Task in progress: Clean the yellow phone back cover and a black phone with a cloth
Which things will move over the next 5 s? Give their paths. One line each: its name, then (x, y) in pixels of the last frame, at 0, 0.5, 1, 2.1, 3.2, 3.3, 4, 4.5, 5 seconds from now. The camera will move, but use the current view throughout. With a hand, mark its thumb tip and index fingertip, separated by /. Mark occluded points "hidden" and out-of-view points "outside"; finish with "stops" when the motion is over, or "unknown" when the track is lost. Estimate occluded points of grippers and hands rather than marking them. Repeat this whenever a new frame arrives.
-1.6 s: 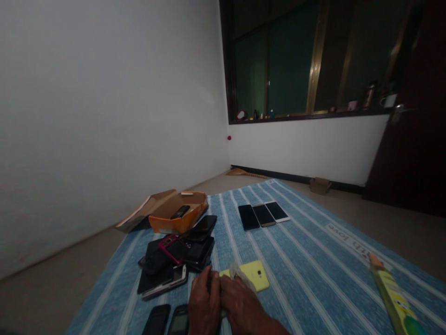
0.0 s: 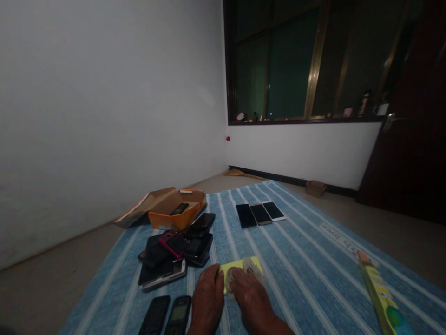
small grey cloth: (243, 274) (241, 271) (261, 272) (235, 277) (241, 272) (240, 274) (237, 276) (239, 275) (240, 272)
left hand: (219, 273)/(220, 267) (219, 270)/(220, 266) (220, 273)/(220, 266) (220, 271)/(221, 266) (229, 282)/(234, 264) (232, 286)/(240, 266) (228, 277)/(231, 275) (242, 287)/(249, 286) (244, 284)/(251, 285)
right hand: (236, 291)/(224, 280) (223, 295)/(212, 286) (254, 279)/(244, 280) (234, 284)/(222, 286) (239, 278)/(232, 281) (240, 276)/(233, 281) (242, 279)/(235, 264) (248, 271)/(239, 263) (244, 271)/(237, 259)

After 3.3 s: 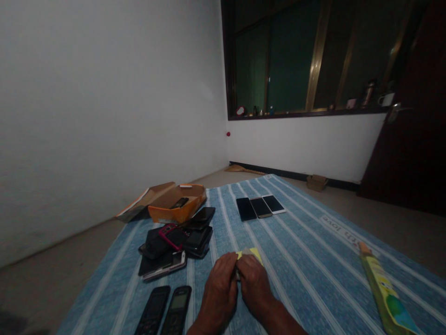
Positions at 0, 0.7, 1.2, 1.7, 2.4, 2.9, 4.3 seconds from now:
small grey cloth: (239, 265) (236, 267) (238, 266) (238, 263) (242, 266) (250, 259) (252, 256)
left hand: (231, 276)/(238, 257) (226, 268)/(230, 266) (240, 278)/(247, 276) (242, 275)/(249, 275) (240, 270)/(234, 260) (240, 265)/(236, 273) (242, 269)/(235, 256)
right hand: (239, 267)/(232, 272) (241, 270)/(234, 256) (247, 262)/(238, 254) (241, 262)/(236, 251) (244, 262)/(240, 255) (254, 254)/(254, 244) (258, 247)/(259, 238)

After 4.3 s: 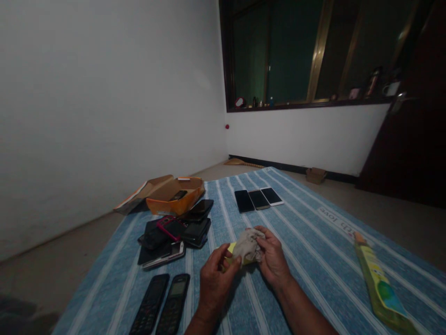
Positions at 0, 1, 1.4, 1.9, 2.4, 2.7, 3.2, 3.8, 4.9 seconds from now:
small grey cloth: (247, 247) (239, 257) (237, 261) (230, 259) (226, 252) (230, 252) (236, 251) (239, 256) (246, 251)
left hand: (238, 258)/(231, 247) (239, 257)/(237, 243) (239, 256)/(237, 245) (232, 251)/(230, 244) (228, 252)/(223, 248) (229, 249)/(228, 245) (237, 254)/(235, 249) (238, 258)/(239, 255) (235, 270)/(228, 245)
right hand: (254, 237)/(255, 229) (240, 254)/(235, 245) (239, 259)/(231, 254) (235, 262)/(225, 247) (231, 270)/(219, 254) (235, 262)/(220, 258) (239, 255)/(239, 237) (238, 261)/(236, 259) (252, 253)/(246, 256)

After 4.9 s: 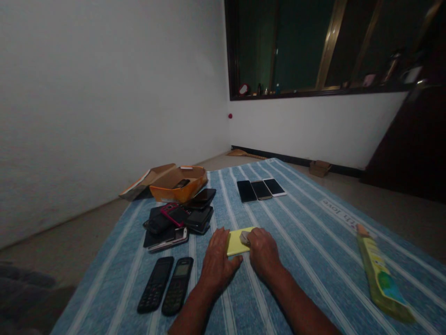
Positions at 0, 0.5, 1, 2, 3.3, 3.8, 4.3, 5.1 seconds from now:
yellow phone back cover: (240, 241) (241, 241) (242, 242) (241, 248) stops
small grey cloth: (246, 238) (234, 245) (233, 244) (251, 231) (249, 237) (236, 248) (234, 244) (258, 229)
left hand: (236, 256)/(229, 232) (232, 254)/(229, 233) (234, 254)/(232, 234) (237, 262)/(233, 237) (240, 265)/(233, 239) (240, 264)/(232, 238) (239, 263)/(231, 235) (242, 268)/(232, 239)
right hand: (253, 241)/(246, 243) (239, 249)/(236, 253) (236, 247)/(233, 252) (252, 233)/(249, 235) (252, 240)/(246, 240) (237, 250)/(235, 253) (232, 245)/(231, 248) (261, 229)/(258, 231)

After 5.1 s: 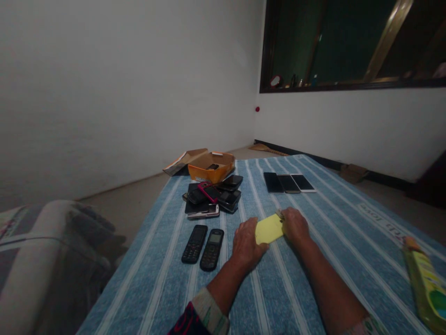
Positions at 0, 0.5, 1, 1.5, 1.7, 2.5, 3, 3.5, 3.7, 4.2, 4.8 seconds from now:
small grey cloth: (282, 217) (287, 221) (265, 230) (264, 229) (271, 223) (276, 224) (258, 234) (256, 236) (255, 234) (256, 230) (258, 230)
right hand: (286, 217)/(281, 218) (291, 225)/(287, 226) (271, 237)/(264, 239) (270, 235)/(266, 238) (272, 227)/(267, 226) (281, 230)/(274, 230) (263, 239)/(260, 243) (260, 242)/(256, 246) (257, 238)/(254, 242) (259, 236)/(256, 238) (262, 236)/(259, 238)

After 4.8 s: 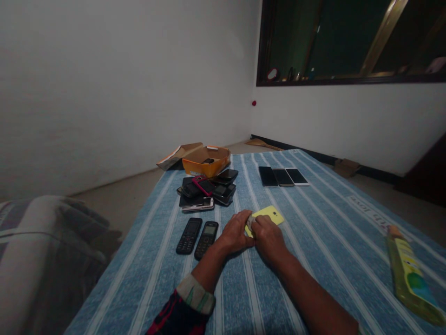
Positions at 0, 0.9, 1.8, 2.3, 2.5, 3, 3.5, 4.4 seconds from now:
small grey cloth: (251, 222) (271, 214) (274, 216) (265, 219) (263, 220) (248, 225) (250, 218) (273, 211)
right hand: (255, 228)/(252, 230) (276, 218)/(270, 219) (279, 219)/(275, 220) (270, 225)/(264, 223) (268, 226)/(263, 225) (252, 230)/(250, 233) (253, 224)/(252, 224) (276, 214)/(273, 213)

